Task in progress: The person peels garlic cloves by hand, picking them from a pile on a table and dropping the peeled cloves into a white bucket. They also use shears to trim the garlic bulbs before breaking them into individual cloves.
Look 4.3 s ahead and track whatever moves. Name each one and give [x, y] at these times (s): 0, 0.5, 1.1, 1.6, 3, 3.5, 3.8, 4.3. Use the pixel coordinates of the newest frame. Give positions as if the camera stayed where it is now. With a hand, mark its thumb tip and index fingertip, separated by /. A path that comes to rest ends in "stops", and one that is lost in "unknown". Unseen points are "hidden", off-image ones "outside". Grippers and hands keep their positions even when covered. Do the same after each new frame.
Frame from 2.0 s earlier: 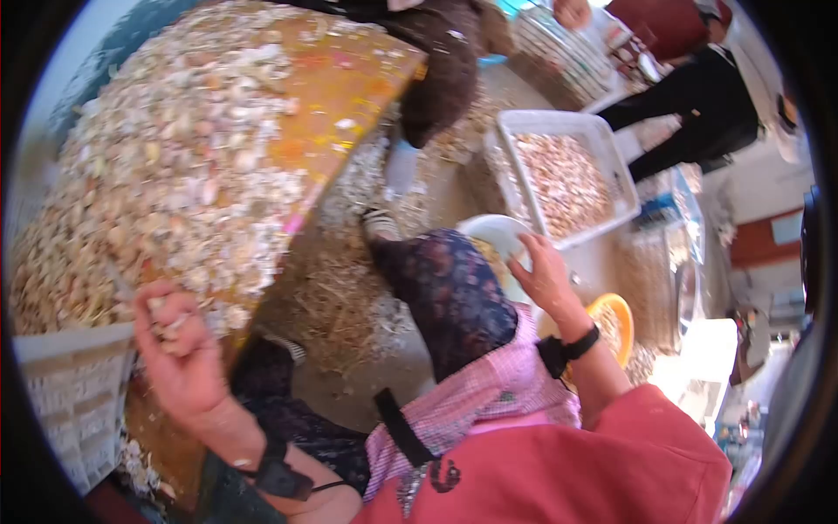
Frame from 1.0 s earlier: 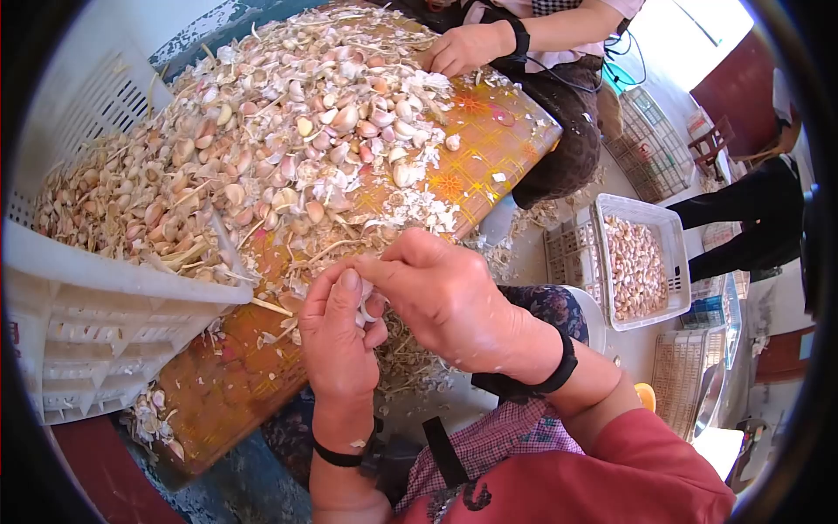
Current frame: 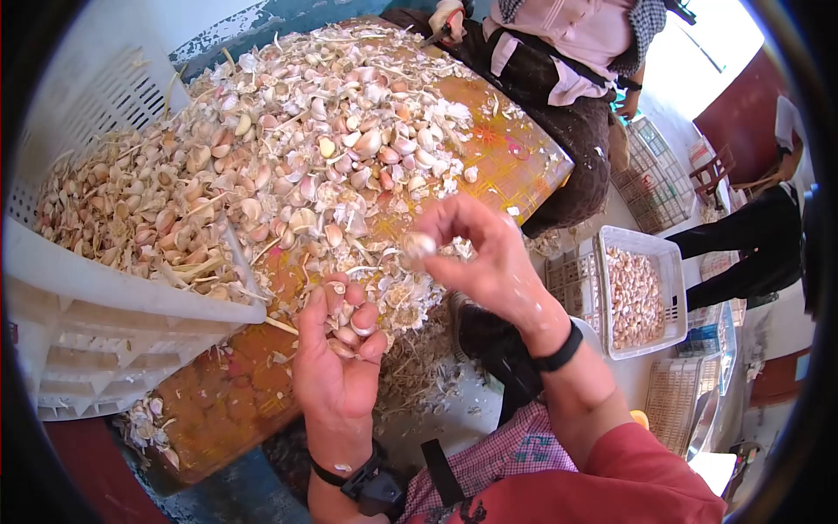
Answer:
handful of garlic cloves: [347, 329] [365, 334] [344, 323] [351, 327] [437, 333] [653, 336] [637, 331] hidden
white-skinned garlic clove: hidden [436, 165] [422, 161] hidden [492, 296] [665, 319] hidden hidden
left hand: [312, 292]/[333, 278] [330, 297]/[352, 280] [313, 292]/[327, 274] [323, 295]/[336, 275] [429, 302]/[420, 267] [662, 310]/[658, 306] [643, 305]/[640, 308] [641, 314]/[643, 329]
right hand: [423, 261]/[427, 243] [562, 506]/[560, 498] [425, 172]/[427, 162] [485, 397]/[474, 388] [524, 311]/[534, 286] [665, 322]/[660, 320] [649, 328]/[645, 320] [656, 347]/[649, 339]

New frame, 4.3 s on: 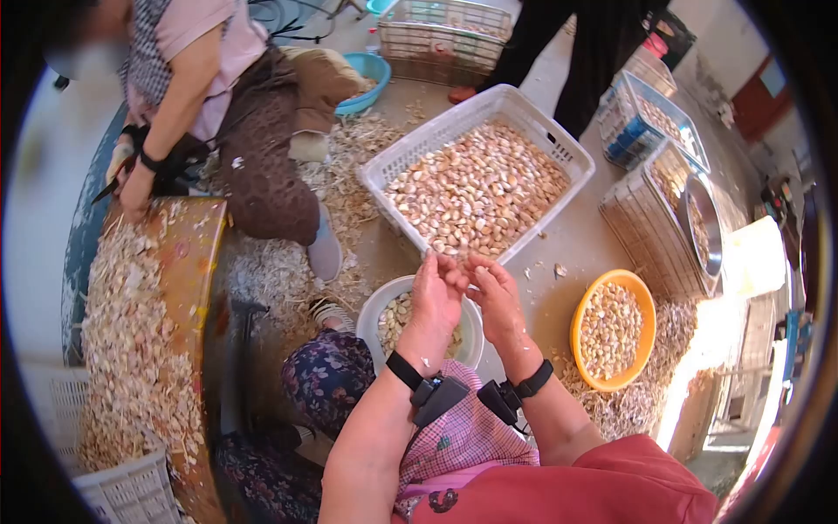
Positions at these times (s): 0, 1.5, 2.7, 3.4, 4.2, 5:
small bunch of garlic cloves: hidden [144, 406] [165, 429] [161, 426] [173, 433] [169, 438]
left hand: [424, 246]/[441, 259] [149, 418]/[156, 410] [158, 433]/[166, 424] [154, 431]/[158, 421] [161, 423]/[164, 423] [158, 430]/[161, 429]
right hand: [481, 264]/[472, 255] [146, 410]/[143, 402] [147, 413]/[157, 421] [165, 429]/[163, 420] [158, 343]/[155, 336] [152, 350]/[148, 343]

